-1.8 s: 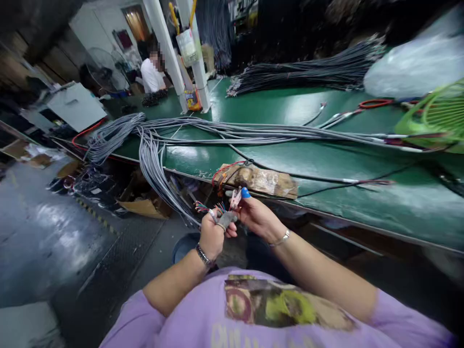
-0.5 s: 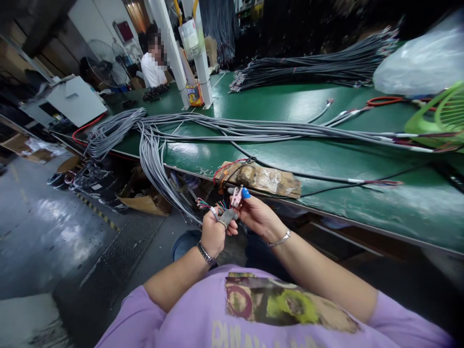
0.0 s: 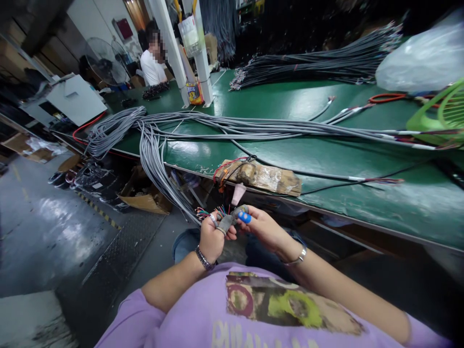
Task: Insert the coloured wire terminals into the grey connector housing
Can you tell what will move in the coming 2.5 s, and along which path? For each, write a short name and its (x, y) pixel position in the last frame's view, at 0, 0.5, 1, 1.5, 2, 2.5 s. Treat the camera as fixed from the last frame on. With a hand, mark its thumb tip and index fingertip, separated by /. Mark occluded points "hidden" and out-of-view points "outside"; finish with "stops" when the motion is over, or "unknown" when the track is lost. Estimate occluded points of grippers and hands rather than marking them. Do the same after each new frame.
right hand: (239, 213)/(239, 218) (235, 219)/(238, 223) (245, 194)/(237, 203) (244, 183)/(236, 193) (252, 193)/(238, 204) (235, 214)/(238, 220)

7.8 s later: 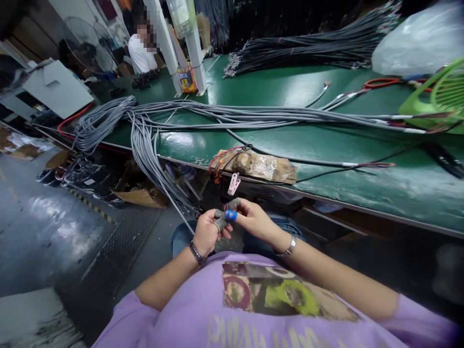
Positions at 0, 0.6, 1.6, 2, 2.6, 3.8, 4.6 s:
grey cable with coloured wire ends: (221, 215) (221, 213) (222, 214) (226, 208) (224, 203) (223, 202) (226, 211)
left hand: (231, 217)/(226, 221) (226, 214)/(223, 218) (228, 215)/(224, 222) (232, 209)/(227, 214) (232, 204)/(226, 208) (230, 203)/(228, 207) (234, 211)/(229, 216)
right hand: (227, 213)/(229, 213) (229, 212)/(233, 215) (237, 200)/(238, 208) (245, 179)/(234, 192) (240, 176)/(229, 184) stops

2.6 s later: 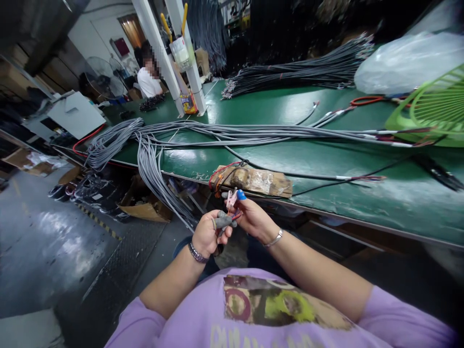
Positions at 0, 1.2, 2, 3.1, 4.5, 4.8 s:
grey cable with coloured wire ends: (224, 217) (223, 216) (226, 225) (223, 222) (223, 222) (225, 226)
left hand: (231, 218)/(226, 222) (229, 217)/(228, 221) (233, 225)/(229, 230) (230, 222)/(226, 228) (227, 221)/(224, 228) (234, 226)/(229, 232)
right hand: (238, 191)/(229, 199) (237, 191)/(230, 198) (236, 193)/(229, 200) (237, 190)/(231, 199) (245, 195)/(234, 208) (234, 224)/(234, 224)

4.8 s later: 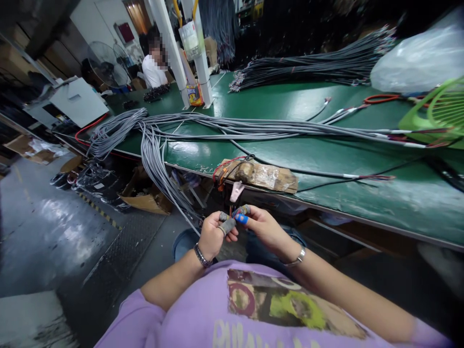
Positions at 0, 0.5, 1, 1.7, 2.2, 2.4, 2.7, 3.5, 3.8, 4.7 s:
grey cable with coloured wire ends: (228, 218) (228, 216) (226, 214) (225, 215) (225, 213) (225, 214) (225, 214) (224, 213) stops
left hand: (237, 219)/(231, 225) (236, 217)/(232, 223) (233, 217)/(230, 222) (232, 217)/(229, 224) (231, 215)/(228, 222) (233, 216)/(229, 224) (232, 217)/(229, 224) (229, 215)/(227, 220) (228, 211)/(228, 214) (233, 212)/(230, 219)
right hand: (237, 217)/(237, 217) (236, 215)/(240, 219) (232, 213)/(231, 213) (232, 209)/(235, 213) (240, 205)/(237, 210) (237, 207)/(234, 213) (231, 213)/(233, 215) (234, 208)/(234, 213) (249, 185)/(237, 196) (243, 183)/(235, 191)

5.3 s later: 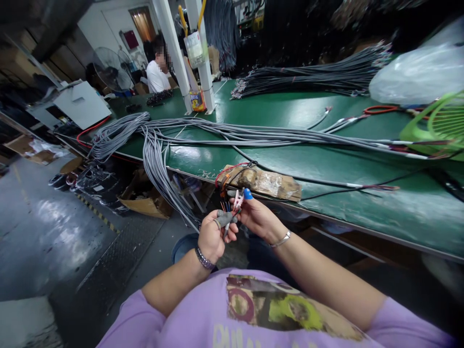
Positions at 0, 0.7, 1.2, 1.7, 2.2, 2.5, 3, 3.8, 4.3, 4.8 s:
grey cable with coloured wire ends: (225, 212) (226, 216) (232, 227) (227, 220) (226, 213) (226, 211) (226, 213) (226, 219) stops
left hand: (231, 214)/(230, 218) (232, 218)/(230, 225) (245, 231)/(237, 235) (234, 221)/(231, 229) (232, 216)/(232, 222) (233, 213)/(232, 219) (234, 216)/(232, 222) (233, 221)/(230, 228) stops
right hand: (242, 189)/(235, 197) (249, 205)/(236, 212) (237, 224)/(239, 225) (236, 221)/(238, 224) (246, 195)/(235, 204) (246, 191)/(236, 199) (251, 197)/(238, 208) (237, 222)/(242, 227) (236, 216)/(236, 220) (234, 217)/(236, 222)

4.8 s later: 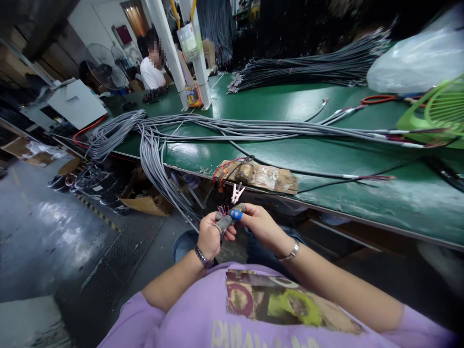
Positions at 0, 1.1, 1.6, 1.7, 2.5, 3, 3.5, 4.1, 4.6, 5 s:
grey cable with coloured wire ends: (224, 214) (227, 205) (226, 209) (226, 209) (225, 206) (225, 209) (224, 206) (225, 209) (231, 224) (220, 215)
left hand: (231, 215)/(228, 224) (234, 208)/(231, 213) (233, 213)/(229, 219) (233, 213)/(229, 220) (232, 208)/(231, 214) (230, 212)/(228, 219) (230, 207)/(227, 215) (231, 211)/(227, 219) (248, 230)/(241, 232) (233, 215)/(231, 220)
right hand: (231, 212)/(234, 217) (242, 183)/(233, 193) (246, 183)/(233, 194) (244, 184)/(233, 194) (240, 183)/(233, 193) (243, 187)/(235, 193) (244, 186)/(233, 194) (246, 190)/(237, 204) (233, 222)/(239, 223) (242, 210)/(241, 212)

